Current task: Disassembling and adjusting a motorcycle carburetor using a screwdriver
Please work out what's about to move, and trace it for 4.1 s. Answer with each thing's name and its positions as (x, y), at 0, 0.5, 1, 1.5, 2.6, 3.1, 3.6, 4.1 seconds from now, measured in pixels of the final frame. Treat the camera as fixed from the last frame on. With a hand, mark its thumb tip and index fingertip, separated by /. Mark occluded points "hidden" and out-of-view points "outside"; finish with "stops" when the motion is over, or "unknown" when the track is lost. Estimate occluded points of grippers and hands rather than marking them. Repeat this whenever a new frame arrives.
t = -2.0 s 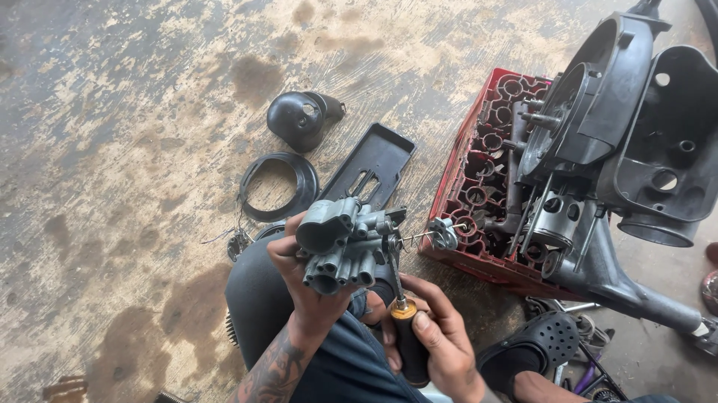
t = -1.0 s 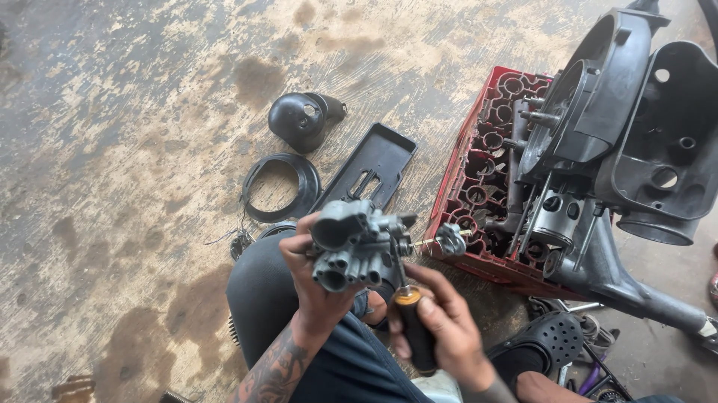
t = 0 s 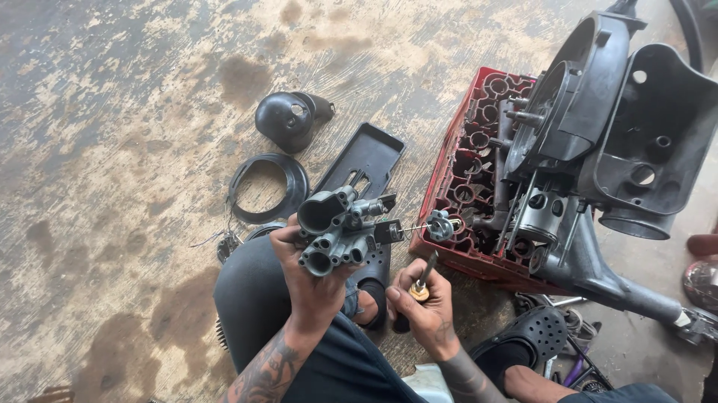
grey metal carburetor body: (337, 232) (352, 227) (323, 213) (218, 218) (325, 224) (456, 282) (563, 286) (608, 338)
screwdriver with black and yellow handle: (418, 292) (423, 266) (437, 260) (364, 249) (423, 252) (605, 324) (686, 321) (716, 344)
throttle slide with spring, rod and cap: (416, 228) (432, 244) (444, 241) (320, 209) hidden hidden hidden hidden
left hand: (360, 261)/(309, 234) (367, 258)/(332, 231) (334, 242)/(306, 218) (209, 240)/(214, 216) (299, 236)/(307, 217) (450, 319)/(431, 262) (541, 258)/(578, 250) (612, 328)/(608, 316)
right hand: (389, 288)/(406, 293) (405, 261)/(403, 226) (422, 255)/(420, 227) (344, 221)/(349, 223) (404, 232)/(398, 216) (536, 309)/(525, 281) (610, 312)/(615, 288) (651, 330)/(638, 320)

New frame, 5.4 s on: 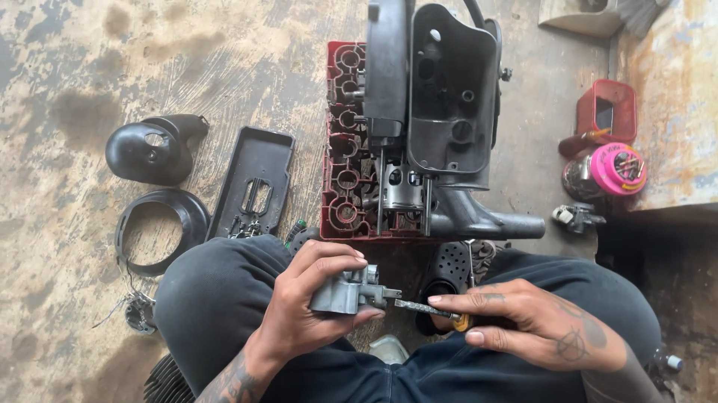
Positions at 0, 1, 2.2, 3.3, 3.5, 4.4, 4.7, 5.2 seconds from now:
grey metal carburetor body: (350, 291) (363, 295) (360, 298) (352, 299) (355, 306) stops
screwdriver with black and yellow handle: (461, 320) (461, 312) (448, 315) (437, 315) (445, 325) (449, 332) (451, 331) (449, 323)
left hand: (380, 314)/(363, 264) (389, 314)/(377, 269) (387, 316)/(375, 271) (377, 317)/(365, 273) (384, 328)/(373, 282) (386, 338)/(376, 286) (388, 337)/(378, 287) (388, 329)/(377, 282)
right hand: (467, 338)/(428, 301) (464, 334)/(437, 292) (440, 335)/(433, 301) (424, 333)/(436, 310) (440, 348)/(441, 328) (442, 355)/(446, 341) (446, 353)/(439, 331) (444, 346)/(437, 317)

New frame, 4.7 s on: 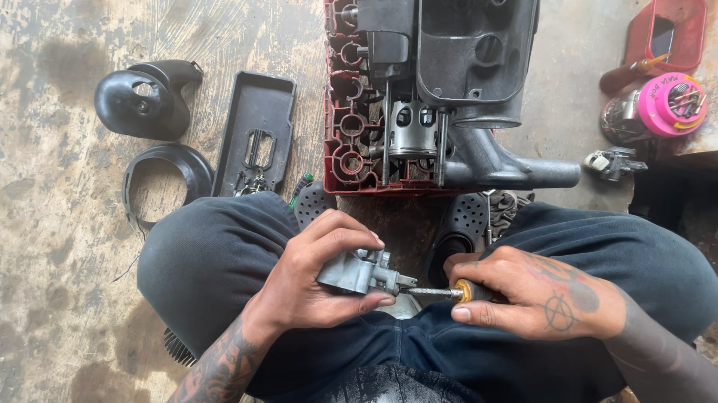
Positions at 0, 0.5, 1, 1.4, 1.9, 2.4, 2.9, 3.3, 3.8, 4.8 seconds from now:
screwdriver with black and yellow handle: (464, 292) (463, 284) (472, 285) (467, 286) (466, 286) (458, 286) (441, 294) (447, 304) (457, 307) (459, 312)
right hand: (458, 317)/(451, 291) (456, 309)/(449, 277) (462, 309)/(451, 276) (456, 310)/(460, 292) (457, 311)/(455, 286) (449, 309)/(459, 289) (429, 313)/(449, 289) (451, 326)/(438, 286) (468, 326)/(420, 282) (478, 328)/(429, 295)

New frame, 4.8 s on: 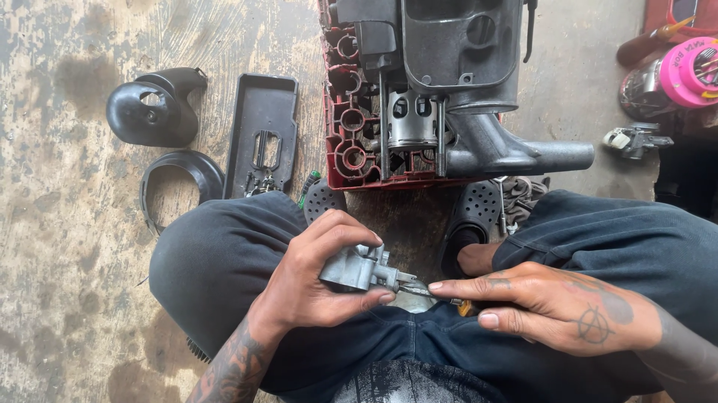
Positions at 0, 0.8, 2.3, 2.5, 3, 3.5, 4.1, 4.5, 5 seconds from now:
grey metal carburetor body: (358, 268) (359, 279) (350, 246) (351, 248) (356, 261) (365, 266) (373, 274) (369, 273) (365, 273)
screwdriver with black and yellow handle: (463, 303) (452, 308) (474, 274) stops
left hand: (392, 297)/(378, 244) (390, 303)/(385, 257) (389, 263)/(367, 217) (391, 271)/(369, 218) (397, 285)/(376, 230) (401, 278)/(382, 233) (410, 287)/(392, 240) (405, 286)/(386, 239) (403, 285)/(384, 239)
right hand: (483, 319)/(433, 288) (461, 325)/(418, 295) (479, 300)/(472, 270) (482, 297)/(468, 267) (478, 297)/(474, 252) (477, 284)/(487, 264) (467, 281)/(484, 262) (485, 277)/(493, 264) (479, 273)/(482, 261)

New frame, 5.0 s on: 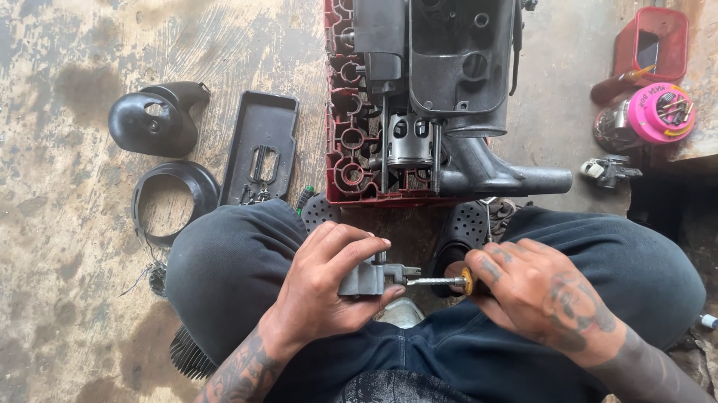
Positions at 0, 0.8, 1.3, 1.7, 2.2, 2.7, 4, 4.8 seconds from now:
grey metal carburetor body: (369, 276) (363, 269) (356, 268) (357, 268) (357, 264) (388, 279) (382, 295) (386, 289)
screwdriver with black and yellow handle: (467, 281) (460, 277) (459, 277) (459, 275) (461, 278) (483, 280) (449, 309) (454, 311)
left hand: (403, 288)/(387, 245) (398, 281)/(378, 237) (393, 283)/(372, 235) (393, 282)/(371, 238) (393, 281)/(372, 233) (404, 267)/(400, 241) (408, 290)/(398, 253) (413, 281)/(401, 244)
right hand: (470, 284)/(474, 271) (467, 286)/(467, 267) (469, 281)/(458, 266) (463, 275)/(471, 261) (462, 277)/(463, 261) (436, 289)/(431, 252) (435, 294)/(427, 279) (434, 286)/(432, 272)

